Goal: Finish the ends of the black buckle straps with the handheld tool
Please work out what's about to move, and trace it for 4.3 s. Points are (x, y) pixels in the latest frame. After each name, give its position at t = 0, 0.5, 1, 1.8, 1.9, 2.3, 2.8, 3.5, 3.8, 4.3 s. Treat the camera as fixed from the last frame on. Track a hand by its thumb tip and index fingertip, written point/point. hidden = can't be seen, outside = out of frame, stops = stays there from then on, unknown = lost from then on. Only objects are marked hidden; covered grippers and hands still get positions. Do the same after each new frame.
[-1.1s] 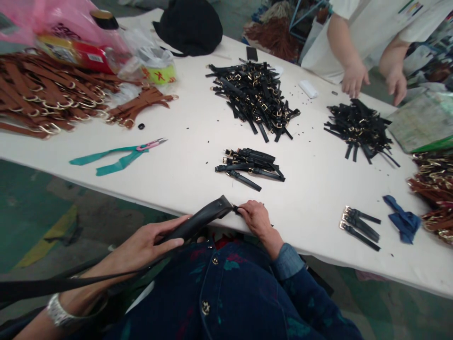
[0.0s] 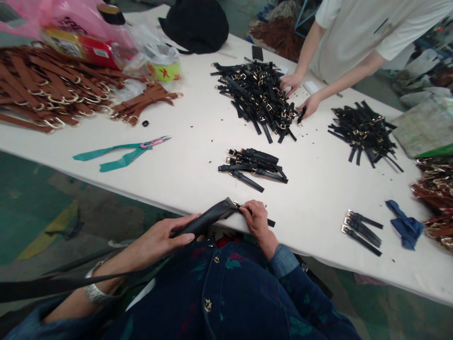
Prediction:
black handheld electric trimmer: (205, 219) (207, 220) (211, 214) (207, 206) (208, 205) (208, 199) (215, 197) (220, 197) (210, 196) (208, 194)
left hand: (195, 236)/(204, 213) (199, 237)/(205, 214) (203, 228)/(210, 211) (197, 219)/(209, 203) (198, 215)/(210, 201) (199, 207)/(211, 196) (206, 205)/(219, 196) (210, 202)/(223, 194) (198, 201)/(211, 192) (199, 201)/(214, 193)

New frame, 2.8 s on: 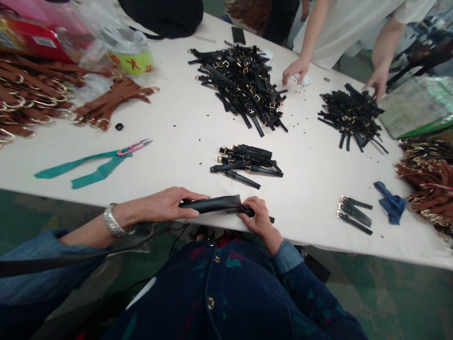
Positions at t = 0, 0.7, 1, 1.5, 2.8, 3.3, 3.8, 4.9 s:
black handheld electric trimmer: (210, 204) (216, 203) (205, 202) (202, 202) (228, 208) (223, 210) (214, 212) (193, 215)
black strap with gold buckle: (255, 213) (257, 214) (255, 213) (254, 212) (270, 211) (267, 209) (272, 211) (353, 217)
left hand: (202, 215)/(214, 201) (206, 210)/(219, 198) (193, 211)/(206, 197) (193, 211)/(209, 199) (218, 219)/(228, 203) (216, 223)/(223, 210) unknown
right hand: (240, 215)/(242, 207) (242, 215)/(243, 207) (243, 216)/(243, 208) (242, 215)/(243, 209) (254, 214)/(254, 207) (253, 214)/(252, 208) (260, 213)/(259, 207) (233, 182)/(235, 173)

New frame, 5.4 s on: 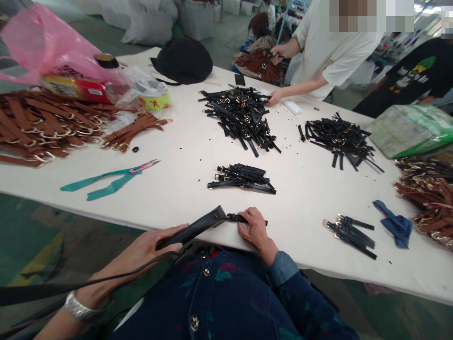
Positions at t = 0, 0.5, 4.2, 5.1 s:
black handheld electric trimmer: (193, 229) (203, 224) (221, 213) (203, 222)
left hand: (184, 246)/(194, 224) (197, 238)/(204, 220) (215, 219)/(223, 211) (196, 233)/(202, 220)

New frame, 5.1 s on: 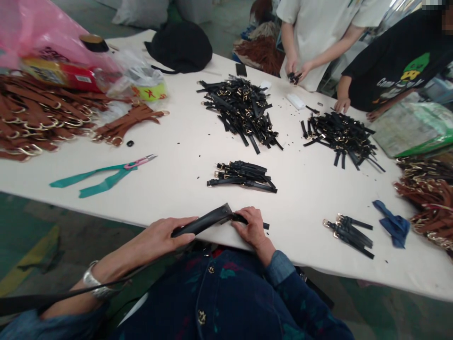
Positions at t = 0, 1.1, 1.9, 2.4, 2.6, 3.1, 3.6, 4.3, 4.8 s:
black handheld electric trimmer: (202, 223) (212, 223) (190, 222) (193, 227) (196, 227) (195, 226) (199, 223) (222, 225) (223, 222)
left hand: (195, 235)/(202, 220) (203, 238)/(207, 219) (180, 241)/(188, 216) (182, 245)/(191, 224) (188, 242)/(195, 224) (190, 239)/(200, 224) (193, 236)/(203, 220) (215, 238)/(218, 223) (219, 232)/(220, 221)
right hand: (233, 222)/(235, 215) (238, 220)/(238, 217) (238, 220)/(233, 216) (231, 222)/(229, 216) (234, 224)/(234, 217) (238, 223)/(236, 218) (244, 224)/(242, 218) (247, 226)/(246, 218) (247, 226)/(246, 218)

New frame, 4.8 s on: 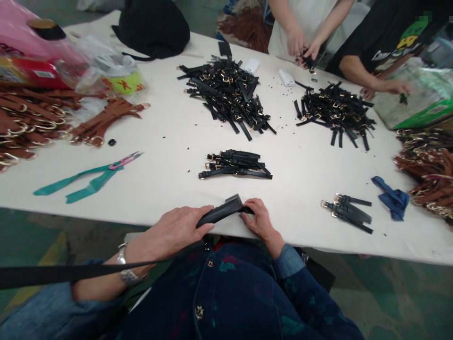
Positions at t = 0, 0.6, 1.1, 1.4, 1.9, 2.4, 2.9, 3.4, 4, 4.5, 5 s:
black handheld electric trimmer: (216, 213) (195, 220) (213, 224) (200, 228) (208, 227) (205, 233) (195, 227) (208, 220) (204, 222) (197, 228) (202, 223)
left hand: (212, 224)/(214, 213) (187, 235)/(198, 216) (210, 236)/(217, 223) (194, 244)/(203, 227) (203, 242)/(210, 227) (200, 248)/(206, 230) (190, 241)/(198, 223) (205, 234)/(212, 215) (195, 238)/(205, 216) (187, 245)/(197, 225) (197, 240)/(204, 219)
right hand: (243, 214)/(242, 207) (243, 217)/(241, 217) (243, 220)/(244, 215) (243, 220)/(243, 214) (245, 221)/(241, 214) (244, 220)/(242, 214) (244, 220)/(242, 214) (243, 221)/(241, 213) (241, 220)/(240, 217) (246, 219)/(243, 218) (248, 220)/(245, 215)

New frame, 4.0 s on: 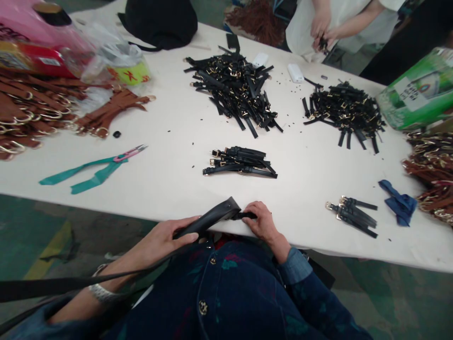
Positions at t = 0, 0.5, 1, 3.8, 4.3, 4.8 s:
black handheld electric trimmer: (208, 219) (201, 225) (207, 220) hidden hidden (217, 211)
black strap with gold buckle: (250, 215) (254, 214) (252, 216) (360, 201) hidden hidden
bunch of black buckle straps: (356, 214) (356, 214) (356, 214) (356, 214) (354, 209) (358, 201)
left hand: (200, 236)/(209, 214) (192, 242)/(201, 222) (202, 237)/(208, 216) unknown
right hand: (245, 219)/(244, 215) (249, 217)/(247, 216) (252, 219)/(249, 213) (356, 210)/(351, 198) (344, 219)/(355, 197) (350, 196)/(367, 196)

